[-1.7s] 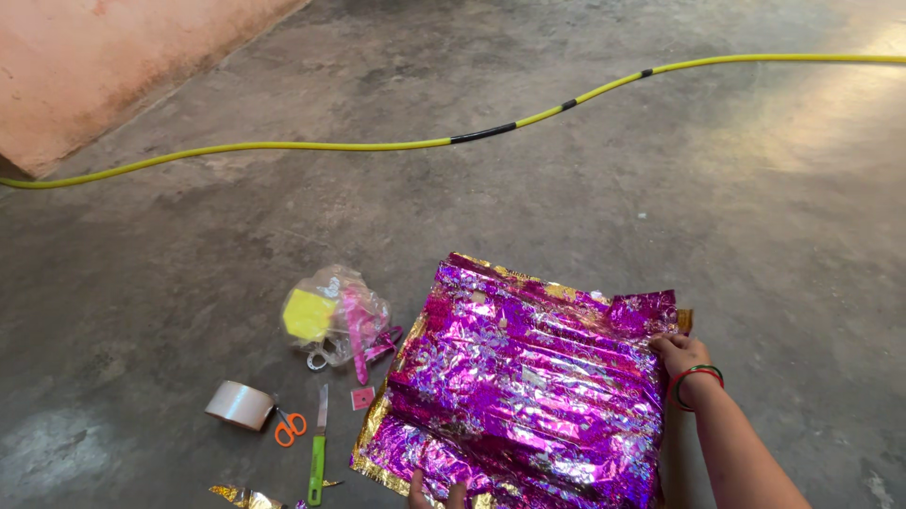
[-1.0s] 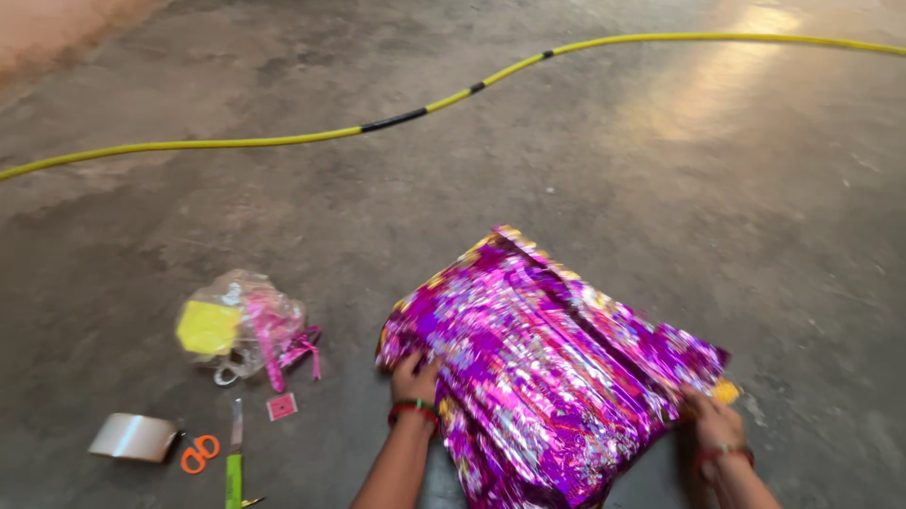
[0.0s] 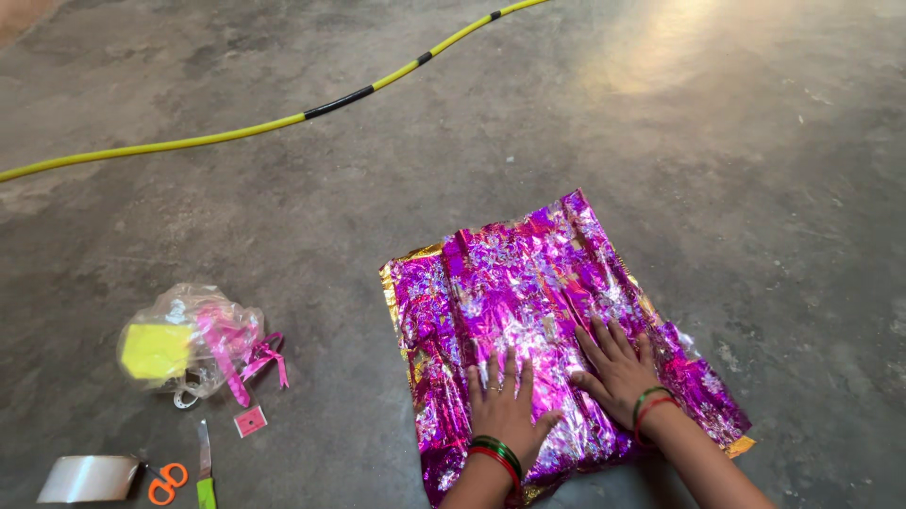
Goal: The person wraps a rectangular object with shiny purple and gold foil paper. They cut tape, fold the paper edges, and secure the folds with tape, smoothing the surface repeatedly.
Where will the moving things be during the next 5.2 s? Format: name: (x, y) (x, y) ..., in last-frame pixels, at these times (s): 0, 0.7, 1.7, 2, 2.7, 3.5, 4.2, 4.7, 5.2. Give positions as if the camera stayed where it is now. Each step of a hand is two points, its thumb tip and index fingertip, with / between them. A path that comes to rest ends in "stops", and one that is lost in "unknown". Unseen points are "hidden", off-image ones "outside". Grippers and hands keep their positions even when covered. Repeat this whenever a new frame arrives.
left hand: (562, 410)/(527, 354) (571, 362)/(529, 308) (537, 331)/(497, 290) (500, 315)/(465, 292) (493, 370)/(466, 349) (460, 365)/(488, 375) (460, 353)/(501, 357) (489, 358)/(498, 361) (530, 386)/(499, 376)
right hand: (575, 374)/(578, 324) (629, 296)/(631, 275) (560, 319)/(576, 275) (561, 314)/(577, 270) (574, 303)/(596, 260) (586, 332)/(602, 298) (596, 326)/(608, 296) (594, 328)/(606, 296) (589, 331)/(609, 285)

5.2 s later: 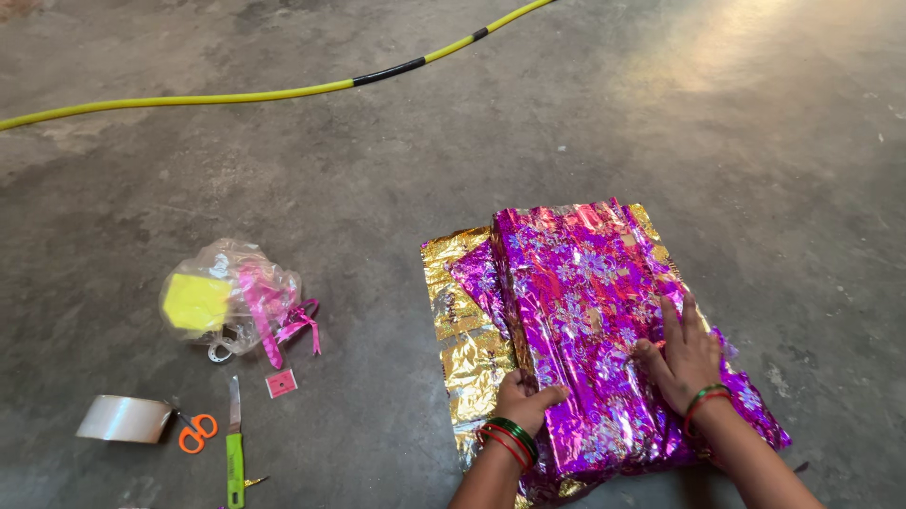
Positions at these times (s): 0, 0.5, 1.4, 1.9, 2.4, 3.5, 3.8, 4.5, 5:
box wrapped in purple and gold foil paper: (595, 344) (602, 347) (611, 346) (614, 344) (609, 343) (613, 367) (624, 381) (617, 357) (593, 364)
left hand: (567, 390)/(531, 374) (573, 387)/(542, 375) (522, 352)/(563, 372) (468, 249)/(524, 252) (515, 246)/(505, 245) (561, 328)/(520, 279) (603, 372)/(569, 307) (549, 414)/(495, 382) (478, 387)/(448, 374)
right hand: (638, 341)/(664, 296) (570, 403)/(545, 353) (568, 410)/(548, 353) (564, 421)/(540, 366) (545, 422)/(532, 375) (548, 472)/(539, 399) (608, 430)/(642, 371) (699, 360)/(715, 339) (719, 374)/(739, 358)

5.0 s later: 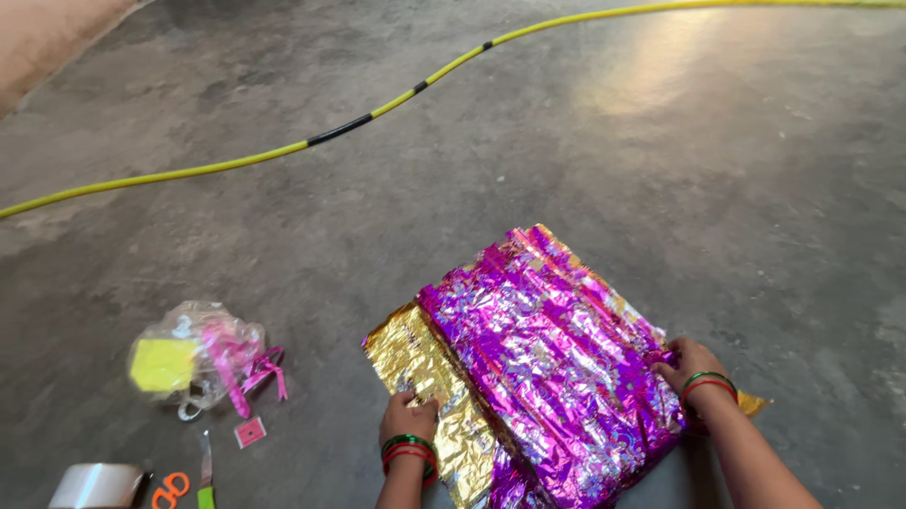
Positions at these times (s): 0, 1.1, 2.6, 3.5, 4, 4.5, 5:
box wrapped in purple and gold foil paper: (541, 370) (539, 366) (488, 362) (486, 356) (484, 353) (485, 350) (492, 350)
left hand: (434, 406)/(408, 398) (451, 407)/(419, 391) (521, 393)/(481, 346) (488, 381)/(438, 345) (480, 382)/(435, 344) (479, 382)/(436, 344) (494, 369)/(474, 337)
right hand: (656, 364)/(673, 347) (655, 363)/(663, 354) (564, 374)/(568, 364) (574, 345)/(554, 365) (577, 341)/(559, 367) (542, 347)/(537, 365) (536, 367)/(546, 364)

